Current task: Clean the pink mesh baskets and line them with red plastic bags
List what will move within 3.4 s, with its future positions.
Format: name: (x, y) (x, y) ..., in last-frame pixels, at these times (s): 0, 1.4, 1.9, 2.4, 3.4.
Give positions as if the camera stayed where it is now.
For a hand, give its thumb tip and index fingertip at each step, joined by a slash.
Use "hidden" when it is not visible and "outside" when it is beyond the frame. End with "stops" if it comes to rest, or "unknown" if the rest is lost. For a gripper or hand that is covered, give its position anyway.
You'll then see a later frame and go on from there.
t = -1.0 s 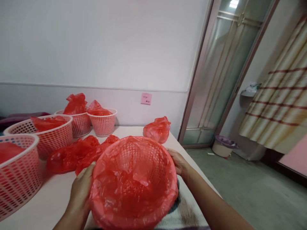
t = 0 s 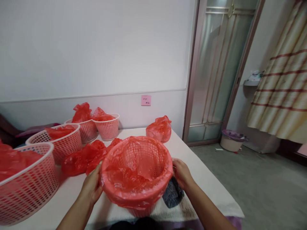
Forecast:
pink mesh basket: (137, 176) (134, 163) (140, 167) (143, 168) (133, 176)
red plastic liner bag: (137, 170) (132, 163) (137, 168) (139, 168) (134, 171)
left hand: (109, 163)/(111, 160) (111, 163)/(114, 158) (105, 155)/(110, 154) (104, 162)/(107, 165) (114, 193)/(117, 196)

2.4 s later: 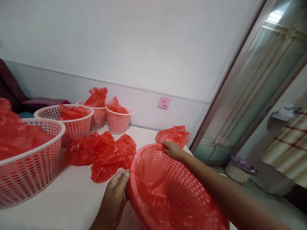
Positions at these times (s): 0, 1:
pink mesh basket: (175, 192) (174, 207)
red plastic liner bag: (170, 190) (174, 199)
left hand: (133, 172)/(133, 176) outside
right hand: (164, 149)/(162, 149) (222, 207)/(215, 193)

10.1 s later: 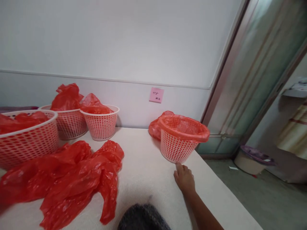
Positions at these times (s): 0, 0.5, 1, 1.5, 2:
right hand: (178, 171)/(178, 163) (175, 174)/(175, 167) (166, 185)/(165, 178) stops

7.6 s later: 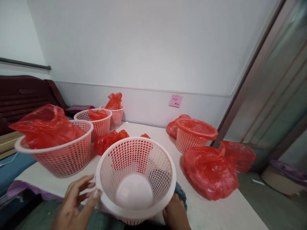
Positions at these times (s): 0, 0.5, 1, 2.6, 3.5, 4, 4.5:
pink mesh basket: (136, 179) (139, 185) (138, 198) (152, 206) (143, 205) (148, 205) (152, 207)
gray cleaning cloth: (178, 193) (184, 208) (178, 180) (174, 168) (185, 173) (194, 171) (174, 157)
left hand: (97, 189)/(92, 177) (107, 181)/(108, 165) (128, 203)/(131, 174) (110, 220)/(108, 190) (109, 202)/(109, 184) (110, 199)/(111, 186) (115, 203)/(116, 187)
right hand: (167, 208)/(163, 198) (182, 196)/(178, 198) (179, 198)/(180, 175) (188, 187)/(181, 167) (191, 193)/(187, 174) (206, 181)/(197, 165) (192, 175)/(184, 166)

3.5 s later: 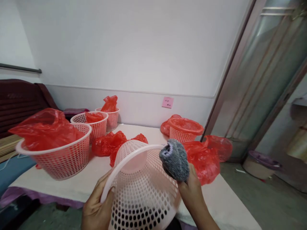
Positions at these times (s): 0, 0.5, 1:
pink mesh basket: (143, 185) (147, 187) (149, 188)
gray cleaning cloth: (175, 160) (181, 157) (166, 147)
right hand: (180, 175)/(177, 161) (189, 162)/(183, 152) (179, 158)/(173, 153)

